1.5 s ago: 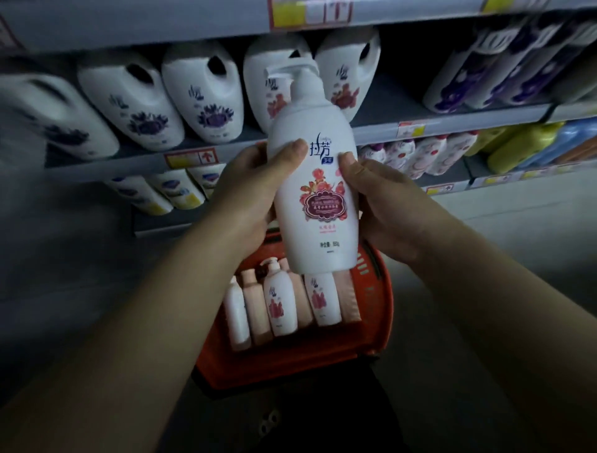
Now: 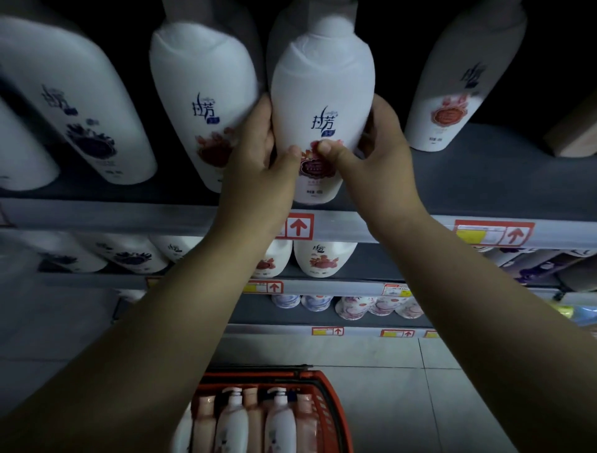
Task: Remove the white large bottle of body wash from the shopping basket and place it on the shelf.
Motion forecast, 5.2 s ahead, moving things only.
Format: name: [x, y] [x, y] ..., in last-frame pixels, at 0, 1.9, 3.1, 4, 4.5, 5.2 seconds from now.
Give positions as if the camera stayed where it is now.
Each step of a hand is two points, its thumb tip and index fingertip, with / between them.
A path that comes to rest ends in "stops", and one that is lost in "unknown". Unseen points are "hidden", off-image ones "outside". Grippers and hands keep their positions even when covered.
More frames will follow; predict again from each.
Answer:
white pump bottle with rose label: [232, 428] [235, 441] outside [473, 347] [500, 160] [417, 113]
left hand: [296, 151]/[277, 95] [213, 430]/[226, 425] outside [465, 354]/[459, 332] [491, 169]/[464, 148] [419, 177]/[379, 105]
right hand: [322, 147]/[349, 102] [223, 449]/[239, 442] outside [518, 397]/[481, 344] [510, 201]/[501, 159] [415, 149]/[429, 107]

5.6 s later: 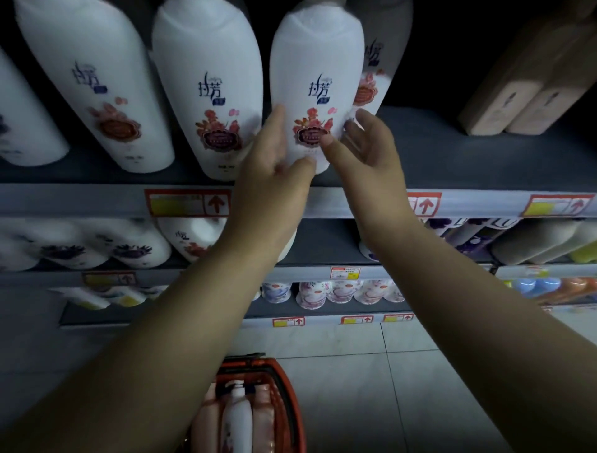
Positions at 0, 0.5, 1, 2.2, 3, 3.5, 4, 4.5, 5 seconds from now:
white pump bottle with rose label: [316, 86] [302, 99] stops
white pump bottle with rose label: [237, 422] [237, 422] [237, 422] [226, 448] [248, 425] [358, 360] [459, 273] [465, 95] [422, 97]
left hand: [312, 162]/[289, 107] [249, 297]/[252, 250] [201, 395]/[204, 364] [214, 438]/[220, 430] [234, 414]/[242, 407] [353, 352]/[336, 332] [450, 261]/[412, 240] [436, 113]/[405, 87] [384, 137]/[367, 77]
right hand: [321, 143]/[344, 115] [260, 298]/[279, 253] [216, 411]/[233, 381] [219, 438]/[237, 427] [257, 415]/[254, 417] [370, 344]/[361, 347] [472, 267]/[449, 251] [463, 118]/[469, 79] [421, 125]/[434, 86]

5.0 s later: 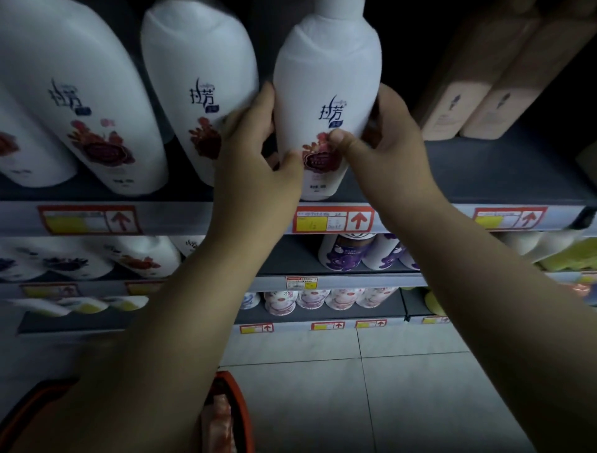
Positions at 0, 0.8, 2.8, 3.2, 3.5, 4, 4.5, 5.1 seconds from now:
white pump bottle with orange-red label: hidden hidden hidden outside outside outside outside [465, 404]
left hand: [290, 149]/[268, 80] [232, 310]/[216, 228] unknown
right hand: [334, 135]/[353, 90] [283, 289]/[300, 242] unknown

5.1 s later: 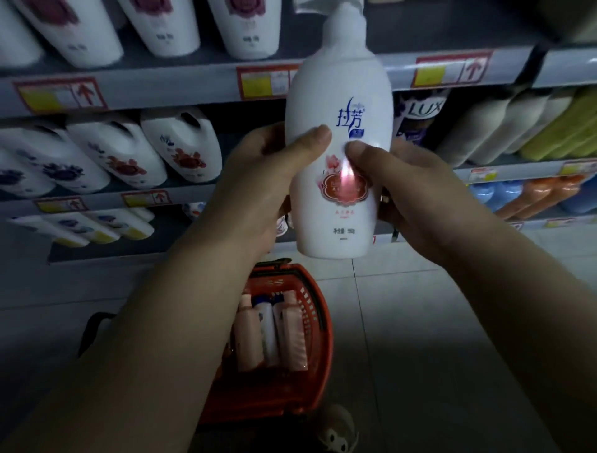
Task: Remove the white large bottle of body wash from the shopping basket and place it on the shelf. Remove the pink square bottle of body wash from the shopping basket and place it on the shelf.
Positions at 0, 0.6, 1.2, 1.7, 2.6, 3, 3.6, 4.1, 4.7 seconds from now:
white pump bottle with orange-red label: [339, 149] outside outside outside hidden hidden hidden hidden hidden
pink square pump bottle: [248, 336] [248, 336] [248, 336] [248, 336] [248, 336] [248, 336] [248, 332] [250, 334] [271, 283]
left hand: [326, 134]/[319, 127] outside outside outside [257, 237]/[260, 232] [239, 299]/[245, 299] [239, 326]/[245, 325] [239, 330]/[241, 327] [261, 271]/[268, 272]
right hand: [348, 145]/[340, 147] outside outside outside [273, 256]/[283, 243] [256, 309]/[265, 305] [245, 327]/[262, 320] [248, 335]/[253, 324] [279, 285]/[268, 277]

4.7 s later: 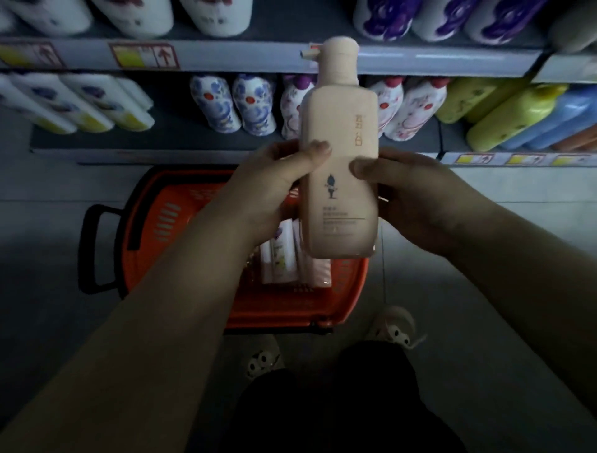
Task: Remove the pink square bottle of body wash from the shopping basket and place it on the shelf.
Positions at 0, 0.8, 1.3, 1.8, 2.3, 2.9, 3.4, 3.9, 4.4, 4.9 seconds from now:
pink square pump bottle: [340, 166] outside hidden outside outside outside stops
pink square pump bottle: [317, 272] [317, 272] [317, 272] [317, 272] [317, 272] [317, 272] [317, 272] [319, 242] [314, 234] [366, 172]
left hand: [330, 145]/[336, 150] outside unknown
right hand: [354, 167]/[340, 155] outside unknown

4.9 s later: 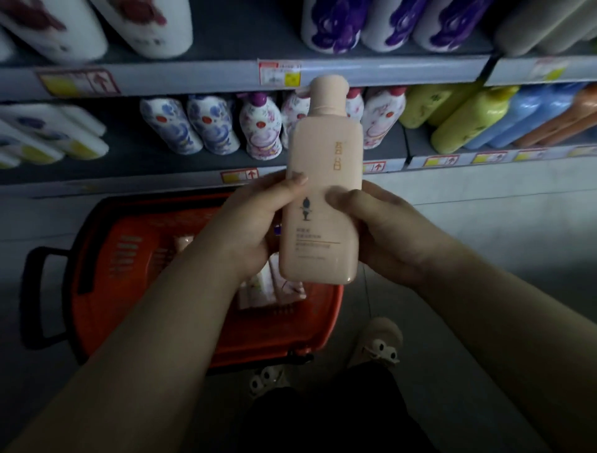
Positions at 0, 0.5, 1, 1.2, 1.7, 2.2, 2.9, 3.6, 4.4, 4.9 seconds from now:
pink square pump bottle: [322, 194] [490, 24] outside hidden hidden hidden hidden hidden hidden hidden
pink square pump bottle: [184, 244] [184, 244] [184, 244] [184, 244] [184, 244] [184, 244] [184, 244] [184, 244] [195, 274] [238, 271]
left hand: [315, 180]/[321, 175] outside/[445, 1] outside unknown
right hand: [328, 196]/[311, 188] [506, 13]/[475, 13] outside unknown

